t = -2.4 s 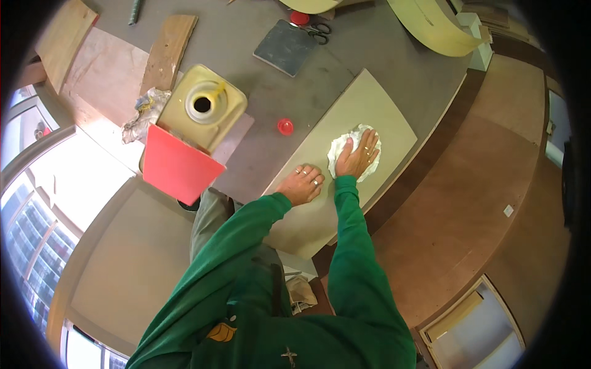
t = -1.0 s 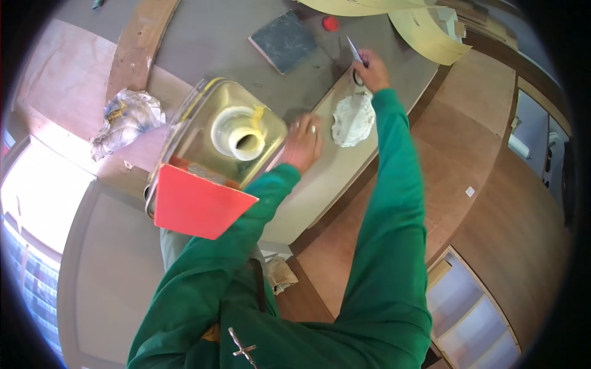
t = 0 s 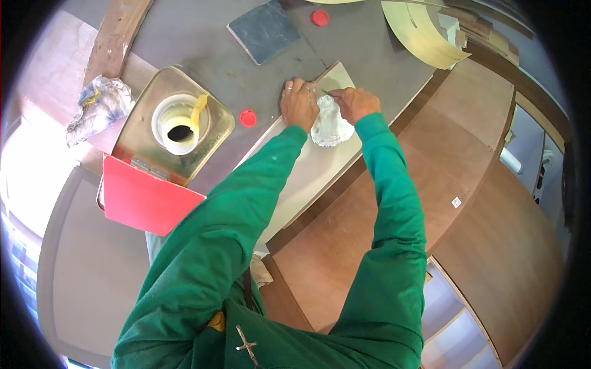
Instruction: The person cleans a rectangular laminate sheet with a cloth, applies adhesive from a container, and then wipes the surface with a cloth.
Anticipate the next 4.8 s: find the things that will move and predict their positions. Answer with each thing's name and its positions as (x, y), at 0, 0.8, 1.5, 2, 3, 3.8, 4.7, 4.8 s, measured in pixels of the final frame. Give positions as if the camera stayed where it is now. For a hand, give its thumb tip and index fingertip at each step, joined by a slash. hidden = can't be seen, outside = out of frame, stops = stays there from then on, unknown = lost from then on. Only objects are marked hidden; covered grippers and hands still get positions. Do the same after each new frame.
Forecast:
black-handled scissors: (336, 96) (338, 101) (333, 97) (332, 101) (339, 121) (338, 105) (341, 112) (335, 109)
left hand: (314, 92)/(313, 86) (311, 92)/(314, 82) (309, 93)/(312, 83) (308, 93)/(308, 79) (339, 130)/(339, 121) (321, 122)/(323, 118) (336, 114)/(342, 114) (334, 109)/(338, 108)
right hand: (338, 98)/(331, 92) (340, 103)/(332, 99) (340, 104)/(335, 99) (333, 104)/(330, 100) (337, 102)/(338, 113) (334, 98)/(338, 98) (335, 105)/(340, 102) (329, 101)/(336, 96)

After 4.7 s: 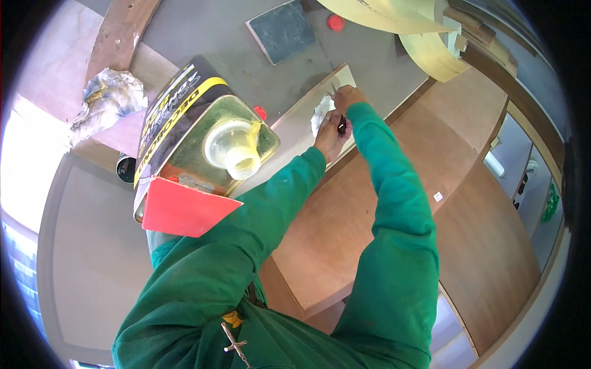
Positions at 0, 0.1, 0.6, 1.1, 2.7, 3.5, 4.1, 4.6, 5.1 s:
black-handled scissors: (340, 109) (334, 105) (331, 99) (331, 99) (266, 196) (232, 204) stops
left hand: (336, 111)/(341, 111) (334, 106)/(338, 105) (332, 104)/(336, 104) (318, 99)/(324, 100) (205, 191)/(199, 184) (220, 191)/(215, 185) stops
right hand: (334, 101)/(339, 98) (329, 97)/(335, 93) (327, 93)/(333, 93) (328, 94)/(334, 93) (271, 194)/(268, 196) (230, 202)/(235, 202) (231, 199)/(236, 200) stops

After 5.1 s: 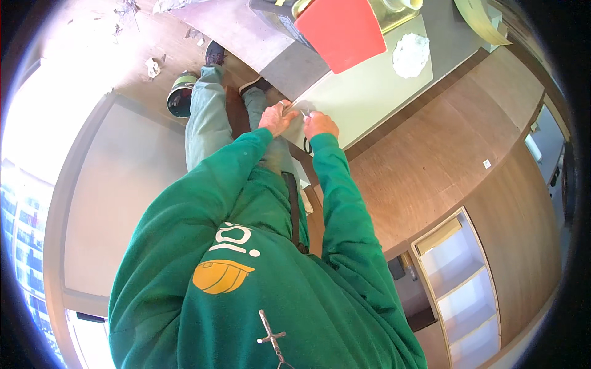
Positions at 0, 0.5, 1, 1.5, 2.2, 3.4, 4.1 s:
white cloth: (411, 55) (411, 55) (411, 55) (411, 55) (411, 55) (407, 73) (403, 77)
black-handled scissors: (307, 125) (305, 119) (304, 125) (341, 131) (326, 34) (339, 39) (339, 39)
left hand: (297, 113)/(290, 107) (297, 115)/(291, 106) (296, 113)/(290, 107) (297, 114)/(290, 105) (256, 100)/(255, 107) (346, 77)/(356, 71) (344, 80)/(354, 71)
right hand: (306, 118)/(311, 122) (304, 118)/(310, 119) (304, 116)/(301, 124) (343, 123)/(344, 125) (340, 33)/(338, 21) (403, 65)/(414, 63) (397, 66)/(411, 69)

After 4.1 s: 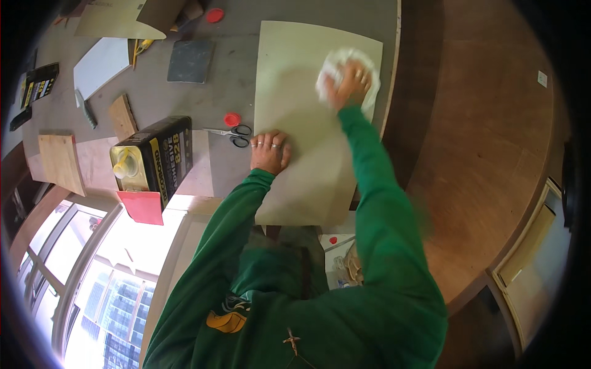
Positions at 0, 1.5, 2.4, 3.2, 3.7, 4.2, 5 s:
white cloth: (347, 79) (319, 98) (293, 45) (329, 86) (340, 168) (339, 142) (297, 196)
right hand: (327, 77)/(346, 61) (295, 97)/(304, 72) (280, 46)/(285, 28) (323, 59)/(339, 37) (327, 164)/(348, 150) (322, 141)/(342, 118) (279, 199)/(297, 182)

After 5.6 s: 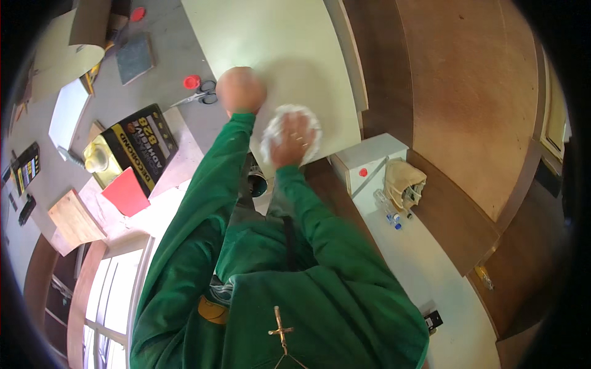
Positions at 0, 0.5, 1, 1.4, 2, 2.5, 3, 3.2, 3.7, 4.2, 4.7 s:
white cloth: (292, 136) (295, 37) outside stops
left hand: (253, 77)/(248, 70) (245, 113)/(240, 105) (254, 156)/(255, 157) (256, 151)/(254, 154) (253, 140)/(249, 138) (138, 227)/(137, 226) (106, 222)/(102, 225) unknown
right hand: (272, 136)/(287, 113) (279, 31)/(283, 16) (322, 29)/(331, 14) (349, 114)/(360, 108) (363, 79)/(370, 69) (264, 107)/(262, 90) (247, 188)/(248, 173) (227, 191)/(227, 176) (210, 177)/(212, 167) (316, 151)/(320, 153) (314, 134)/(311, 132)

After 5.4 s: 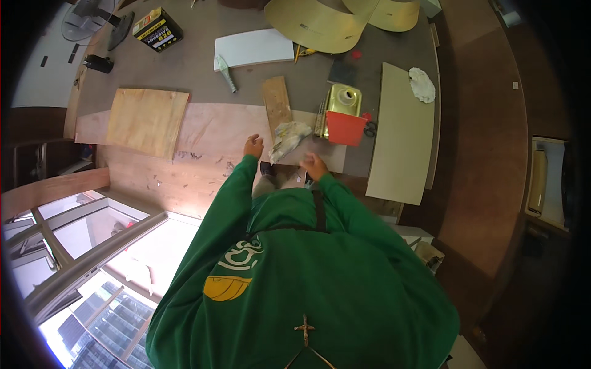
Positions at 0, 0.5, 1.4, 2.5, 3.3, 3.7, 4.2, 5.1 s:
left hand: (261, 138)/(258, 135) (256, 125)/(251, 119) (259, 186)/(255, 181) (319, 112)/(303, 103) (288, 154)/(263, 139) (279, 166)/(268, 157) (286, 174)/(289, 177) (242, 173)/(247, 172)
right hand: (299, 163)/(306, 153) (283, 140)/(292, 137) (359, 134)/(370, 124) (339, 104)/(341, 98) unknown

